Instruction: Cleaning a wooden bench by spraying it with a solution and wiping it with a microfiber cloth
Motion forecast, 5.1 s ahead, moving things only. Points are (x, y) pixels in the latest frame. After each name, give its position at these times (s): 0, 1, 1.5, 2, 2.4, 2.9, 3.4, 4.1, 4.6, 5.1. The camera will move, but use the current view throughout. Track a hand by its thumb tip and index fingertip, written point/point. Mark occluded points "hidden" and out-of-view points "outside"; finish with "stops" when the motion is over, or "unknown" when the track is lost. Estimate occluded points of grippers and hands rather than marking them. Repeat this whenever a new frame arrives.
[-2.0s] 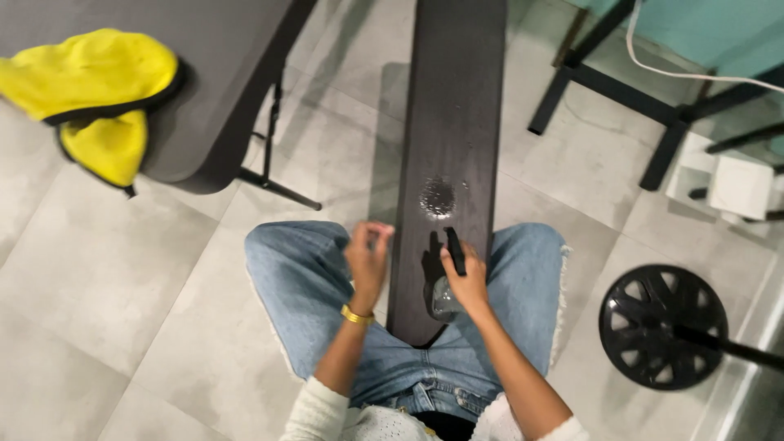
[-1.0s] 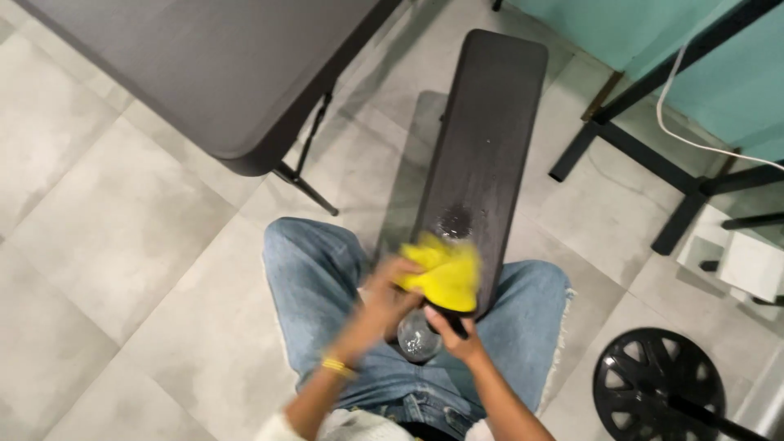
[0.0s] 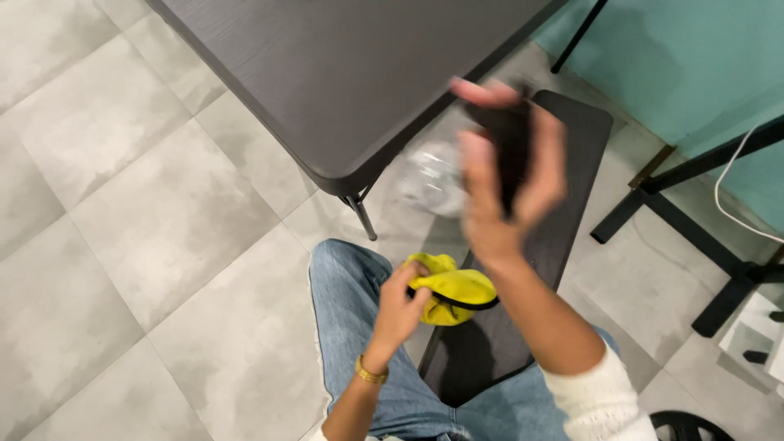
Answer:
clear spray bottle with black trigger: (447, 172) (317, 115) stops
yellow microfiber cloth with black trim: (451, 292) (421, 254) (535, 284) (549, 307) (570, 325) (533, 334) (509, 323) (474, 280) (504, 287) (502, 353)
left hand: (425, 291)/(428, 277) (406, 265)/(406, 252) (477, 305)/(471, 244) (533, 371)/(528, 281) (520, 342)/(545, 301) (487, 380)/(504, 347) (458, 326)/(460, 306) (427, 273)/(427, 264) (432, 289)/(431, 283) (434, 282)/(439, 286)
right hand: (473, 140)/(504, 95) (394, 167)/(409, 98) (598, 279)/(604, 259) (579, 322)/(578, 297) (618, 343)/(623, 333) (564, 356)/(576, 341) (479, 322)/(500, 296) (458, 291)/(458, 264) (481, 300)/(480, 273) (493, 379)/(471, 353)

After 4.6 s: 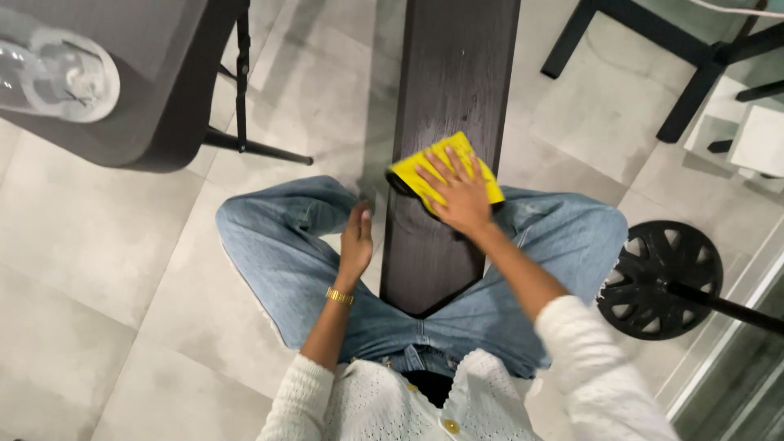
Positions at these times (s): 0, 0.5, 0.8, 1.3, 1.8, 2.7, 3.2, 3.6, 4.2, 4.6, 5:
yellow microfiber cloth with black trim: (446, 178) (457, 250) (407, 263) (424, 262) (487, 238) (497, 179) (454, 246) (424, 242) (425, 170) (416, 119) (409, 153)
left hand: (365, 212)/(367, 202) (368, 202)/(380, 200) (342, 200)/(357, 195) (374, 214)/(376, 210) (389, 207)/(388, 209) (389, 206)/(389, 212) (381, 208)/(385, 207) (415, 232)/(397, 203) (454, 164)/(412, 126) (429, 98)/(393, 82) (413, 136)/(385, 133)
right hand: (424, 202)/(414, 174) (450, 280)/(424, 262) (387, 293)/(375, 274) (400, 287)/(397, 261) (494, 218)/(484, 233) (494, 161)/(492, 174) (429, 253)/(430, 227) (460, 215)/(451, 204) (470, 188)/(492, 172) stops

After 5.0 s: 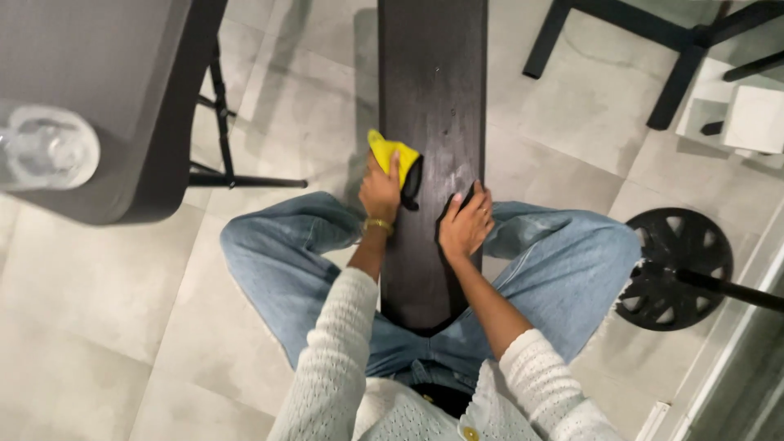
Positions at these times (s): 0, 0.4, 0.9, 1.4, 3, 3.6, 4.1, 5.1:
yellow microfiber cloth with black trim: (393, 168) (394, 202) (397, 240) (458, 220) (448, 98) (486, 121) (451, 109) (434, 143)
left hand: (395, 151)/(369, 150) (394, 191)/(379, 196) (406, 240)/(382, 221) (434, 198)/(444, 168) (384, 151)/(368, 149) stops
right hand: (457, 195)/(477, 182) (460, 196)/(477, 183) (467, 205)/(480, 186) (452, 233)/(464, 213) (418, 110)/(428, 79) (478, 90)/(484, 94) (435, 110)/(458, 79) (418, 138)/(421, 107)

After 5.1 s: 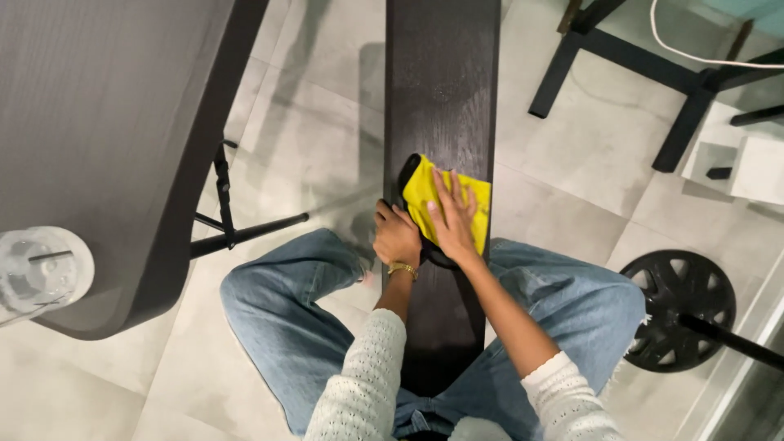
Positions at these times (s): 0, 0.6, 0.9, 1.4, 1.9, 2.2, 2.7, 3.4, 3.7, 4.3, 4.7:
yellow microfiber cloth with black trim: (446, 206) (446, 219) (436, 200) (394, 116) (401, 169) (443, 156) (415, 50) (398, 93) (412, 135) (428, 38) (417, 22)
left hand: (392, 204)/(379, 203) (461, 226)/(440, 195) (480, 213)/(464, 172) (411, 99)/(375, 88) (421, 162)/(385, 143) (479, 175)/(481, 133) (459, 58)/(447, 23) (405, 80)/(373, 72) (443, 132)/(424, 101) (472, 47)/(462, 6) outside
right hand: (430, 201)/(433, 169) (516, 213)/(506, 205) (507, 206)/(501, 203) (483, 199)/(491, 204) (481, 200)/(487, 208) (483, 201)/(490, 208) (483, 204)/(487, 213) (483, 202)/(489, 210) (485, 203)/(494, 210) (485, 209)/(491, 217) (485, 209)/(491, 217)

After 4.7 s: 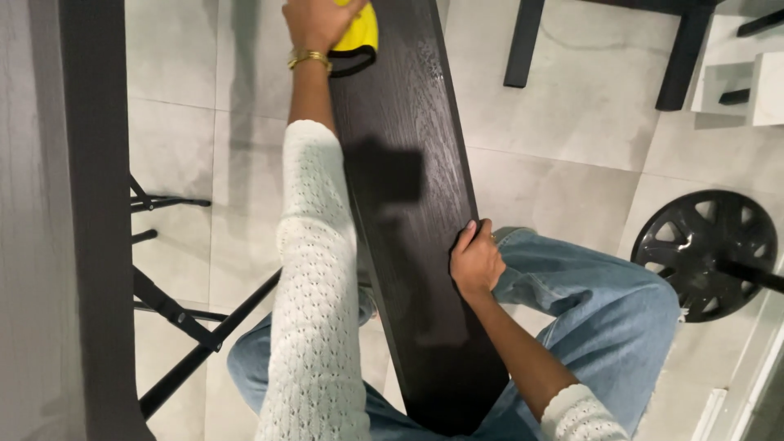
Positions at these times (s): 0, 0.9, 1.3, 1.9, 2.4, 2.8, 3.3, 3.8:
yellow microfiber cloth with black trim: (348, 32) (352, 151) (405, 154) (406, 5) (403, 3) (431, 46) (454, 164) (477, 278)
left hand: outside (353, 129)/(337, 132) (453, 156)/(431, 112) (442, 6)/outside outside (459, 62)/(434, 46) (487, 184)/(467, 161) (501, 298)/(490, 272)
right hand: (471, 226)/(481, 228) (468, 215)/(479, 216) (469, 215)/(480, 216) (471, 225)/(480, 230) (468, 225)/(476, 229) (465, 224)/(472, 229) (491, 231)/(500, 217) (549, 278)/(556, 261)

